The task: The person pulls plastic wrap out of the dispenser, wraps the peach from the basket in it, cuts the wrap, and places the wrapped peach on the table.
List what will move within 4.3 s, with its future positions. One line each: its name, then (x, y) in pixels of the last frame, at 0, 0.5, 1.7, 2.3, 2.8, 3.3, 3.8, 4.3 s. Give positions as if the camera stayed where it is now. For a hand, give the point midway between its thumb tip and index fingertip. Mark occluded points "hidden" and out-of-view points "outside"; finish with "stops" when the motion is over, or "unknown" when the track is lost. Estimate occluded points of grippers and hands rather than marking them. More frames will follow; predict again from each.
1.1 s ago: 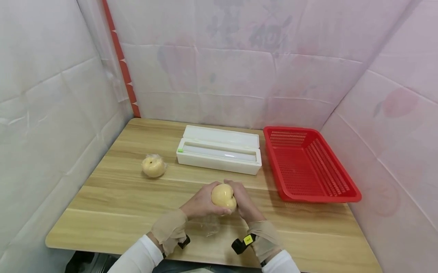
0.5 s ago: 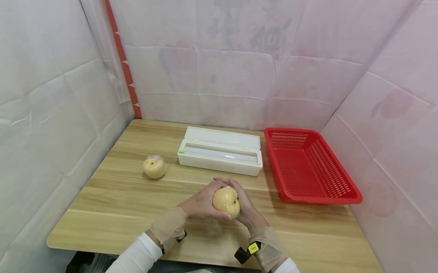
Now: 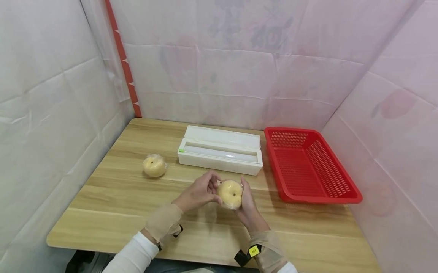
yellow peach in clear plastic wrap: (230, 194) (230, 190) (217, 186) (213, 191) (219, 188) (218, 192) stops
left hand: (229, 194) (237, 190) (225, 182) (220, 187) (225, 184) (224, 186) (227, 190) (228, 194)
right hand: (240, 181) (246, 180) (237, 190) (241, 190) (234, 189) (236, 197) (232, 195) (232, 194)

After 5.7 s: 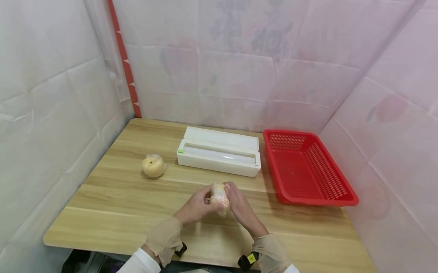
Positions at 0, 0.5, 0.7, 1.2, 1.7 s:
yellow peach in clear plastic wrap: (220, 197) (219, 197) (215, 197) (193, 182) (187, 170)
left hand: (228, 196) (218, 191) (218, 195) (198, 183) (193, 173)
right hand: (230, 189) (230, 186) (226, 186) (235, 191) (236, 196)

